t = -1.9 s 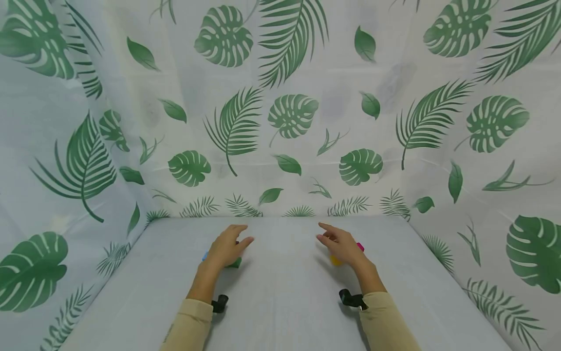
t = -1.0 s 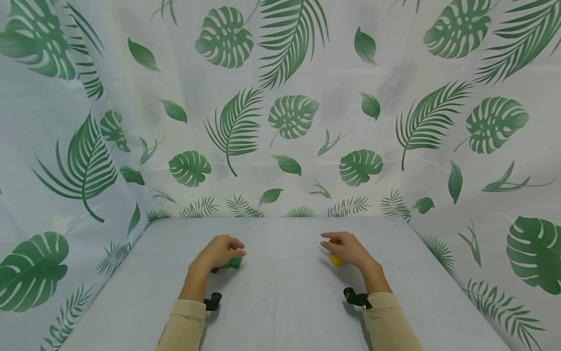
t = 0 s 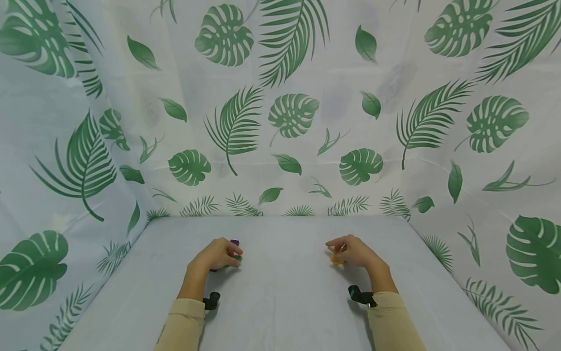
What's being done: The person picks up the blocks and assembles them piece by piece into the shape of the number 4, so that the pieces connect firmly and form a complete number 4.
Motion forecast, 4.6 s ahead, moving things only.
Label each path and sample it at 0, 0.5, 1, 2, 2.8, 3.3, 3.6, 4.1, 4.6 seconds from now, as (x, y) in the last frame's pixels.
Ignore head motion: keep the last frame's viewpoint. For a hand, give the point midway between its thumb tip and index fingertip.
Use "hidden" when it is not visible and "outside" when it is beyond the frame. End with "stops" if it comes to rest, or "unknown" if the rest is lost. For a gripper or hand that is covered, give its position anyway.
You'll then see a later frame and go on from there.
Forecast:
dark green block: (236, 260) (236, 260) (236, 261) (236, 261) (240, 262) (244, 264) (247, 264) (251, 266) (253, 267)
yellow block: (337, 260) (337, 260) (335, 259) (334, 259) (328, 261) (320, 263) (317, 263) (313, 262) (309, 262)
left hand: (251, 259) (250, 260) (247, 261) (247, 260) (252, 261) (255, 263) (258, 264) (261, 264) (263, 266)
right hand: (338, 252) (341, 256) (344, 258) (343, 260) (336, 262) (328, 262) (326, 262) (321, 262) (319, 261)

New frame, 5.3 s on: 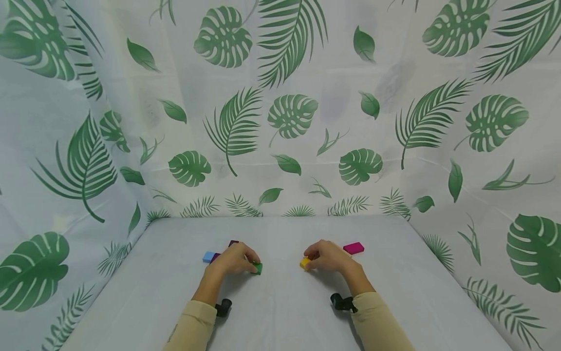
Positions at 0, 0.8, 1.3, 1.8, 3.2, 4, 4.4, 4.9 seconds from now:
dark green block: (258, 268) (264, 272) (268, 273) (271, 275) (277, 278) (280, 279) stops
yellow block: (305, 262) (302, 264) (300, 264) (300, 264) (294, 267) (290, 269) stops
left hand: (267, 267) (273, 271) (278, 272) (282, 273) (287, 277) (288, 278) stops
right hand: (314, 263) (312, 262) (312, 262) (310, 262) (305, 266) (301, 268) stops

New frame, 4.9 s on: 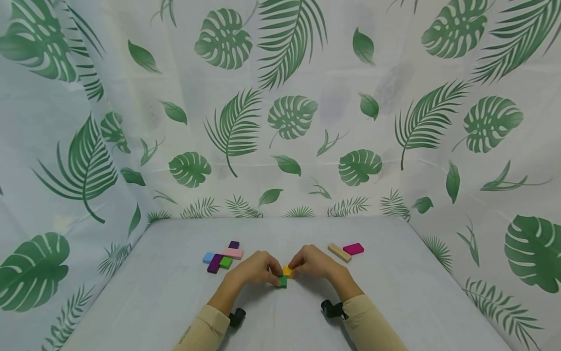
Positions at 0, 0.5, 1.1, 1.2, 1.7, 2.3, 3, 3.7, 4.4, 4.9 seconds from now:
left hand: (291, 280) (291, 281) (290, 283) (290, 283) (289, 284) (289, 284) (289, 285) (287, 279) (274, 260) (262, 247)

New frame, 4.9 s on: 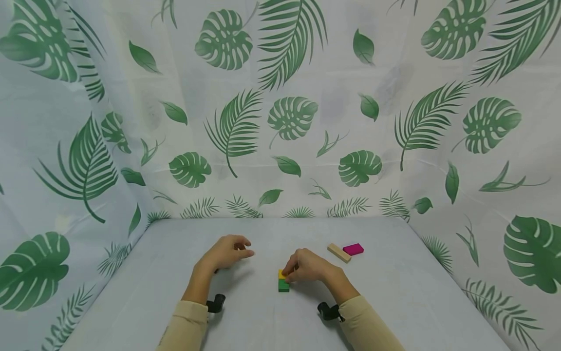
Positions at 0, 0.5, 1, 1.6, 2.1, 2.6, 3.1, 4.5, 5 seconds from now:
light green block: (226, 263) (226, 263) (226, 263) (226, 263) (226, 263) (226, 263) (227, 262) (240, 266) (244, 266)
left hand: (262, 247) (254, 239) (248, 246) (245, 248) (243, 253) (239, 259) (238, 260) (250, 264) (254, 265)

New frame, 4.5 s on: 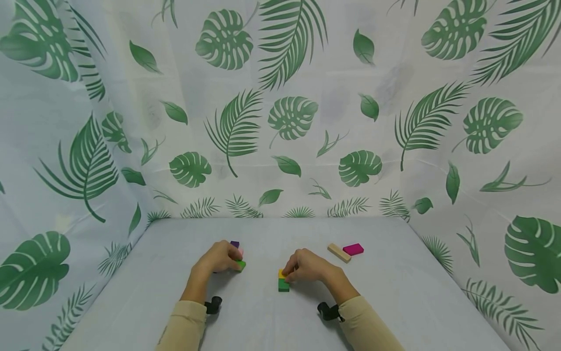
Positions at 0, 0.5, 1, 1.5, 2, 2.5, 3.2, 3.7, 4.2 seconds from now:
light green block: (240, 265) (244, 266) (247, 266) (252, 266) (259, 265) (263, 264) (274, 261) stops
left hand: (250, 264) (254, 265) (257, 265) (263, 264) (270, 262) (274, 262) (284, 258) stops

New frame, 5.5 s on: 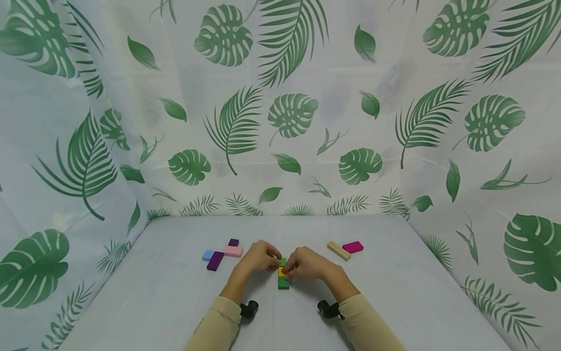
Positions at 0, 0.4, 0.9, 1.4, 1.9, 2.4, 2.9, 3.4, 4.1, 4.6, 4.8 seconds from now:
right hand: (293, 275) (293, 275) (294, 275) (294, 277) (296, 271) (313, 247) (322, 243) (333, 239) (343, 245) (345, 248) (345, 249)

